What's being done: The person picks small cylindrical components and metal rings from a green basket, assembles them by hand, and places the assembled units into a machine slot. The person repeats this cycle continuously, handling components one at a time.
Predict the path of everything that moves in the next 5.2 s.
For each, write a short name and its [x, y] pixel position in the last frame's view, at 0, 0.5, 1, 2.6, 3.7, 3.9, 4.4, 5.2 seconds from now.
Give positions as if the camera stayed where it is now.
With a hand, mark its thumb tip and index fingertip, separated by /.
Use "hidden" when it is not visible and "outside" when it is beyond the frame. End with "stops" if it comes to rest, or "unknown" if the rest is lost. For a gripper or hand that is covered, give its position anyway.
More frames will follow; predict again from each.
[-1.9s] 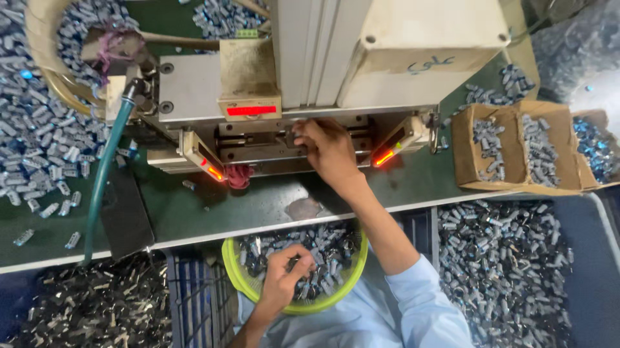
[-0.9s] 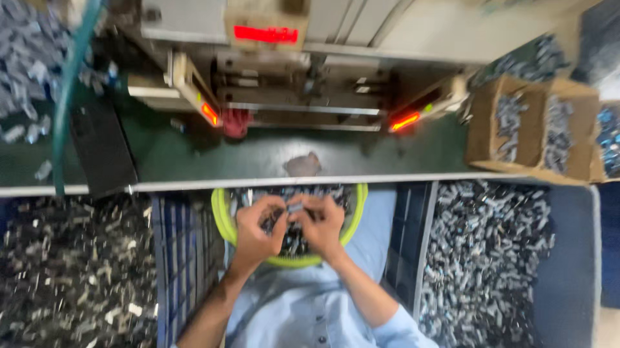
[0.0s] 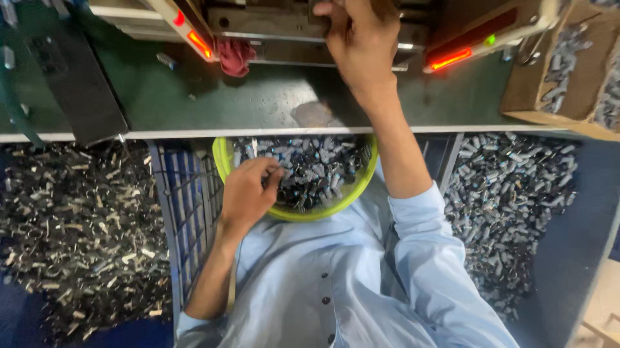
small grey and blue cylinder: hidden hidden hidden hidden [329, 149] [355, 100] [330, 166] [385, 150]
left hand: [281, 171]/[277, 164] [319, 167]/[331, 159] [312, 177]/[312, 163] [264, 174]/[280, 184] [128, 221]/[165, 234] [203, 201]/[234, 199] [295, 186]/[293, 178] [285, 193]/[289, 180]

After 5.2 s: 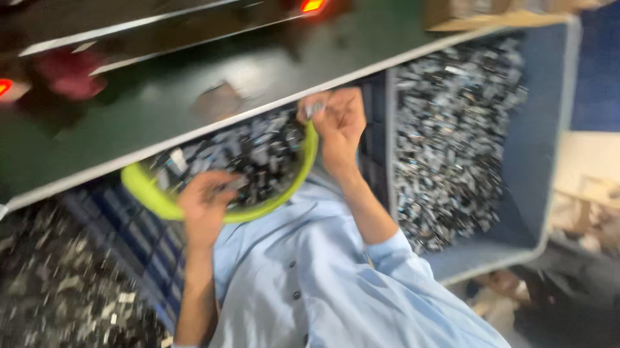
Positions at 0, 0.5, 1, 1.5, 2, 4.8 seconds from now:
small grey and blue cylinder: hidden hidden [262, 150] [261, 129] hidden hidden
bunch of metal ring clips: hidden hidden [230, 169] [221, 172] [205, 194] hidden
left hand: [231, 190]/[229, 175] [225, 180]/[219, 170] [243, 165]/[234, 160] [212, 184]/[207, 178] [217, 184]/[234, 184] [234, 163]/[227, 152]
right hand: [323, 106]/[337, 100] [315, 111]/[322, 98] [271, 149]/[278, 134] [257, 131]/[263, 113] outside [229, 20]/[231, 14]

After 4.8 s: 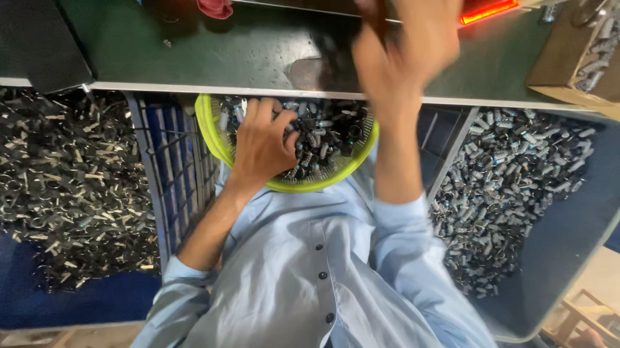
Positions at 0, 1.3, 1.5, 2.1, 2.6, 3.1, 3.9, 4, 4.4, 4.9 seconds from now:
small grey and blue cylinder: hidden [292, 141] [289, 144] [317, 139] [350, 61] hidden hidden hidden hidden hidden
small grey and blue cylinder: hidden hidden hidden hidden hidden hidden [308, 128] [316, 125] outside hidden
bunch of metal ring clips: hidden hidden hidden hidden hidden hidden hidden [288, 151] [240, 162] hidden
left hand: [291, 135]/[291, 123] [271, 138]/[279, 132] [270, 133]/[276, 129] [289, 148]/[297, 139] [264, 146]/[267, 139] [249, 135]/[258, 148] [284, 145]/[294, 133] [283, 164]/[290, 156] [266, 151]/[271, 155] [273, 149]/[274, 158]
right hand: [373, 5]/[381, 1] [308, 166]/[296, 135] [299, 148]/[299, 133] [317, 143]/[334, 130] [347, 61]/[377, 53] outside [315, 128]/[325, 118] [314, 124]/[326, 112] [390, 6]/outside outside

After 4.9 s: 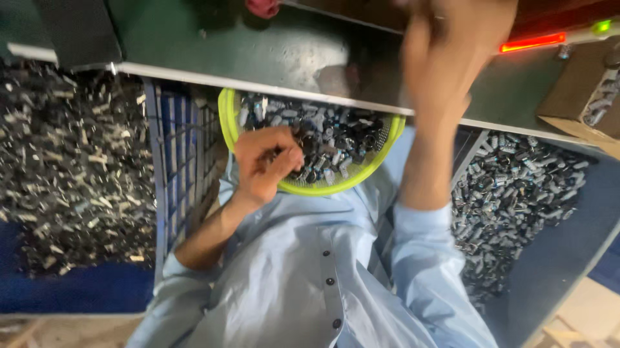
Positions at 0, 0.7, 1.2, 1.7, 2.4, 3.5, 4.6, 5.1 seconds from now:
small grey and blue cylinder: hidden [325, 130] [385, 92] hidden hidden hidden hidden hidden
bunch of metal ring clips: hidden hidden [282, 134] [269, 140] hidden hidden [114, 185] hidden
left hand: [295, 152]/[293, 161] [306, 136]/[307, 127] [289, 138]/[283, 131] [265, 141]/[270, 155] [309, 140]/[307, 125] [290, 138]/[275, 125] [134, 165]/[129, 158] [288, 145]/[295, 136]
right hand: [417, 9]/outside [331, 136]/[338, 121] [379, 87]/[408, 91] outside [333, 125]/[334, 120] [369, 73]/[373, 62] [410, 67]/[420, 67] unknown

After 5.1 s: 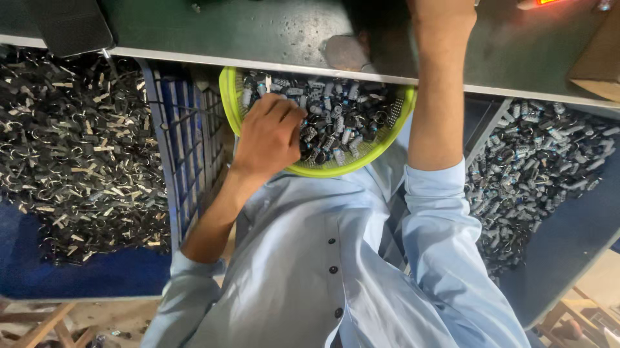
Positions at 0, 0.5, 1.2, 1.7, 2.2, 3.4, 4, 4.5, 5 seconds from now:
small grey and blue cylinder: hidden hidden [345, 129] [405, 61] hidden hidden hidden hidden hidden
small grey and blue cylinder: hidden hidden hidden hidden hidden [388, 70] [340, 125] [374, 113] hidden
left hand: [295, 124]/[301, 114] [302, 94]/[301, 88] [333, 139]/[329, 131] [307, 120]/[311, 119] [282, 106]/[289, 104] [294, 127]/[297, 115] [316, 142]/[318, 116] [290, 141]/[311, 118] [293, 140]/[301, 141]

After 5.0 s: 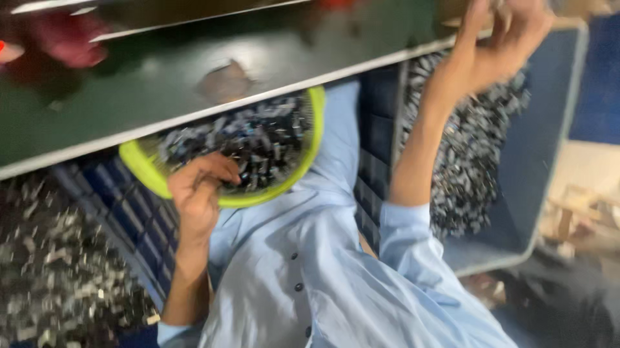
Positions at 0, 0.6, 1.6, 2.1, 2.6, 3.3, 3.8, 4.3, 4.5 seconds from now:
small grey and blue cylinder: hidden [236, 143] [269, 50] hidden hidden hidden hidden hidden hidden
small grey and blue cylinder: hidden hidden hidden hidden hidden [239, 140] [260, 44] hidden hidden
left hand: [219, 179]/[227, 177] [210, 174]/[204, 161] [224, 157]/[219, 150] [217, 169]/[204, 168] [209, 170]/[201, 169] [222, 155]/[212, 148] [210, 161]/[207, 155] [201, 182]/[215, 187] [197, 178]/[211, 181]
right hand: outside/[502, 5] [258, 145]/[253, 132] [278, 55]/[303, 28] unknown

